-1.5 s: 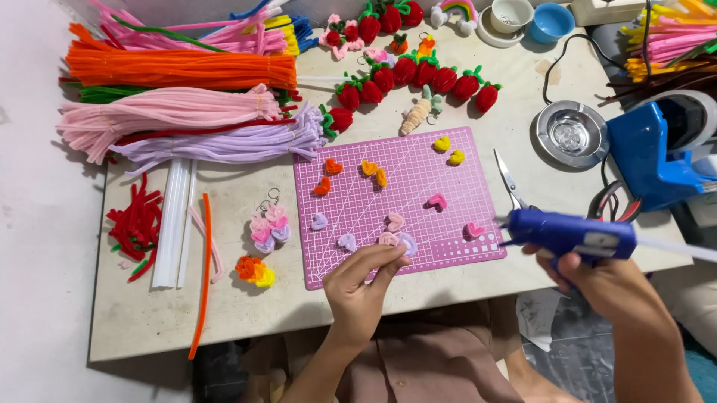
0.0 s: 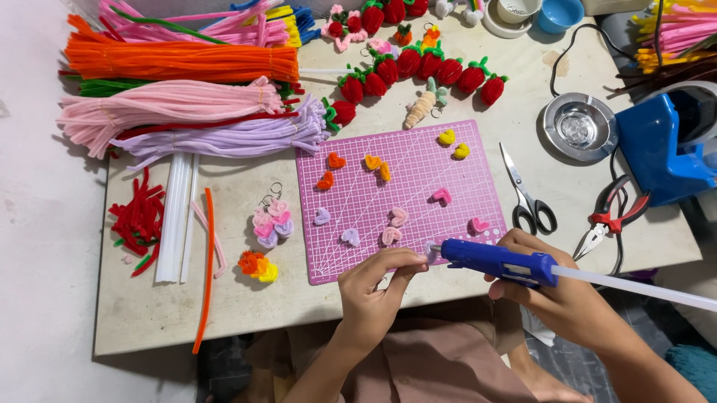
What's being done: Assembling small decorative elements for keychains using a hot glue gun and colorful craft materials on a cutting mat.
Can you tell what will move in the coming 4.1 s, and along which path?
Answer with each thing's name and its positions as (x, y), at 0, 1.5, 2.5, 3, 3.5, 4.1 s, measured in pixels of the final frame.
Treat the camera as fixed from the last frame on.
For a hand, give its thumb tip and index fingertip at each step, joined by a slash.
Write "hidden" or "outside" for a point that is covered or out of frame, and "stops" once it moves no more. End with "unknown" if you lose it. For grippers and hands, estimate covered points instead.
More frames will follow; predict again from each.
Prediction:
blue hot glue gun: (501, 262) (498, 265) (596, 145) (584, 149) (580, 156) (580, 156)
lavender pipe-cleaner heart: (431, 250) (428, 246) (347, 233) (331, 231) (299, 239) (319, 237)
left hand: (424, 266)/(421, 258) (423, 263)/(417, 253) (347, 250)/(339, 240) (333, 248)/(324, 238) (299, 251)/(292, 248) (320, 248)/(313, 245)
right hand: (486, 283)/(486, 283) (485, 285)/(492, 279) (608, 177)/(620, 139) (595, 183)/(618, 138) (388, 206)/(397, 207) (352, 213)/(341, 210)

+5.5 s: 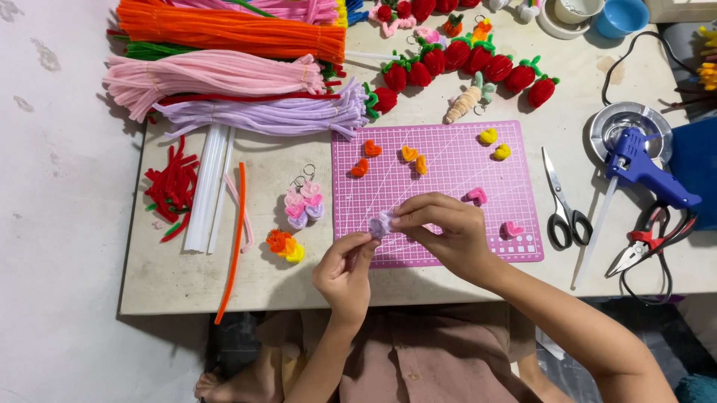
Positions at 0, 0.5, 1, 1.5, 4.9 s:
left hand: (374, 239)/(368, 236) (374, 239)/(371, 238) (395, 244)/(385, 237) (390, 232)/(382, 225) unknown
right hand: (392, 226)/(391, 224) (387, 235)/(381, 235) (392, 228)/(383, 213) (420, 212)/(405, 197) outside

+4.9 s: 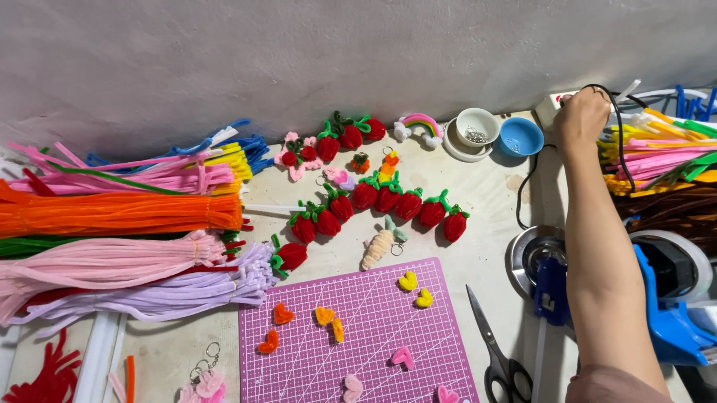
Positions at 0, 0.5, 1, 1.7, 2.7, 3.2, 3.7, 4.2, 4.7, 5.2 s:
blue hot glue gun: (552, 291) (552, 291) (552, 291) (552, 291) (552, 291) (552, 291) (559, 291) (634, 309) outside outside
black power plug with cord: hidden (580, 90) (524, 181) (518, 287) stops
hot pink pipe-cleaner heart: (447, 395) (447, 395) (447, 395) (449, 366) outside stops
right hand: (567, 98)/(582, 100) (585, 80)/(598, 76) (538, 154)/(535, 173) (443, 390)/(438, 356) (545, 392)/(546, 393) (597, 369)/(591, 360) (571, 319)/(579, 277) (618, 326)/(641, 306) outside outside

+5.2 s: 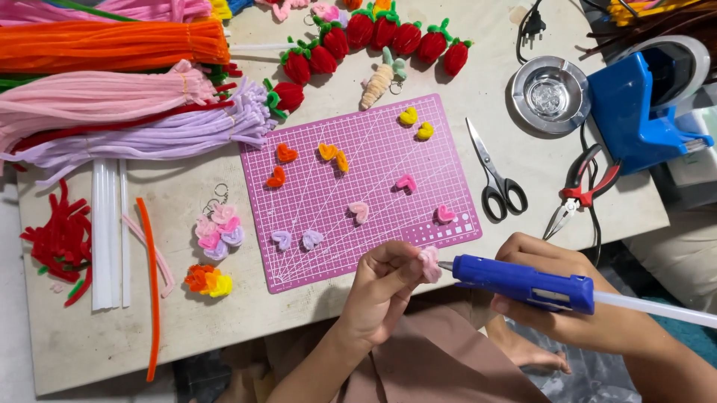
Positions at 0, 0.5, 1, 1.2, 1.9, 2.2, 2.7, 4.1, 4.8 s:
blue hot glue gun: (523, 283) (513, 280) (506, 283) (504, 284) (501, 284) (494, 289) (577, 115) (556, 122) (556, 122)
light pink pipe-cleaner heart: (430, 264) (427, 264) (423, 262) (423, 261) (420, 256) (409, 254) (334, 233) (242, 259) (244, 258)
hot pink pipe-cleaner heart: (445, 214) (445, 214) (445, 214) (445, 214) (445, 214) (445, 214) (445, 214) (440, 221) (425, 223)
left hand: (419, 267)/(418, 254) (419, 267)/(417, 258) (417, 266)/(414, 254) (416, 266)/(414, 254) (415, 262)/(410, 250) (403, 259)/(398, 246) (327, 241)/(322, 226) (239, 262)/(232, 255) (240, 262)/(235, 256)
right hand: (493, 303)/(496, 295) (490, 294)/(498, 290) (488, 297)/(497, 293) (487, 299)/(498, 298) (483, 297)/(493, 297) (483, 304)/(496, 301) (586, 144)/(595, 101) (440, 221)/(435, 215) (395, 243)/(396, 243)

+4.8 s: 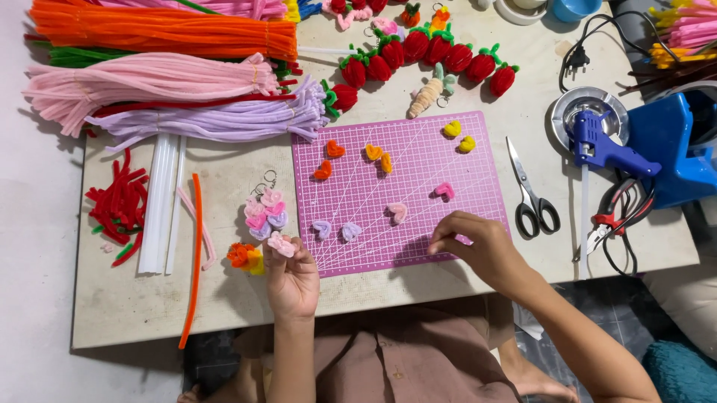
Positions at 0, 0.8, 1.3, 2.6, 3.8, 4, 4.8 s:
lavender pipe-cleaner heart: (322, 228) (322, 228) hidden (349, 219) (324, 231) stops
lavender pipe-cleaner heart: (351, 232) (351, 232) (351, 232) (351, 232) (375, 238) (365, 233) (359, 237)
light pink pipe-cleaner heart: (281, 244) (283, 244) (290, 242) (322, 234) (342, 238) (348, 240) (349, 237)
left hand: (274, 248)/(270, 242) (276, 247)/(272, 242) (281, 246)/(277, 242) (317, 241)/(308, 237) (337, 245)/(327, 243) (344, 247)/(336, 240) (350, 245)/(343, 238)
right hand: (429, 246)/(431, 246) (347, 243)/(349, 237) (322, 251)/(315, 235) (355, 237)/(350, 225) (379, 239)/(378, 223) (368, 234)/(366, 219) (362, 238)/(361, 226)

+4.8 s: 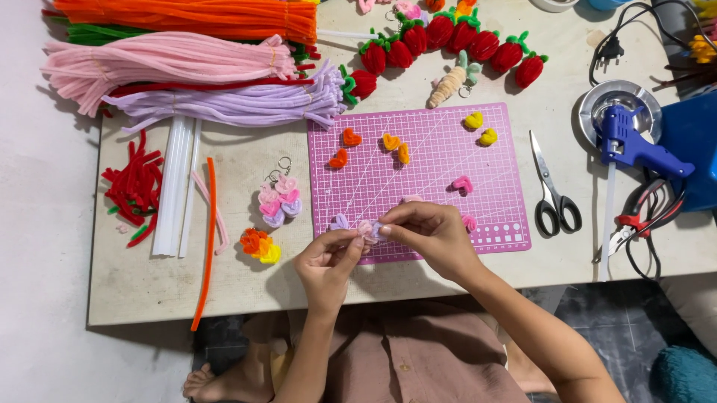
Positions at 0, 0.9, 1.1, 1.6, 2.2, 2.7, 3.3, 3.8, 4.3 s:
lavender pipe-cleaner heart: (378, 232) (387, 260) (386, 265) (388, 270) (390, 271) (388, 265) (385, 250) (381, 233) (399, 245)
light pink pipe-cleaner heart: (365, 231) (376, 267) (377, 271) (377, 276) (381, 276) (383, 272) (379, 258) (373, 237) (391, 249)
left hand: (366, 239)/(359, 231) (375, 277)/(372, 276) (375, 281)/(374, 280) (377, 284)/(372, 285) (384, 283)/(377, 286) (379, 281)/(379, 280) (375, 272)/(372, 268) (364, 248)/(360, 238) (383, 255)/(383, 235)
right hand: (380, 232)/(379, 220) (401, 260)/(396, 265) (401, 265)/(397, 270) (402, 274)/(398, 277) (403, 275)/(396, 270) (406, 269)/(395, 270) (404, 267)/(393, 255) (614, 176)/(637, 131) (637, 172)/(650, 133)

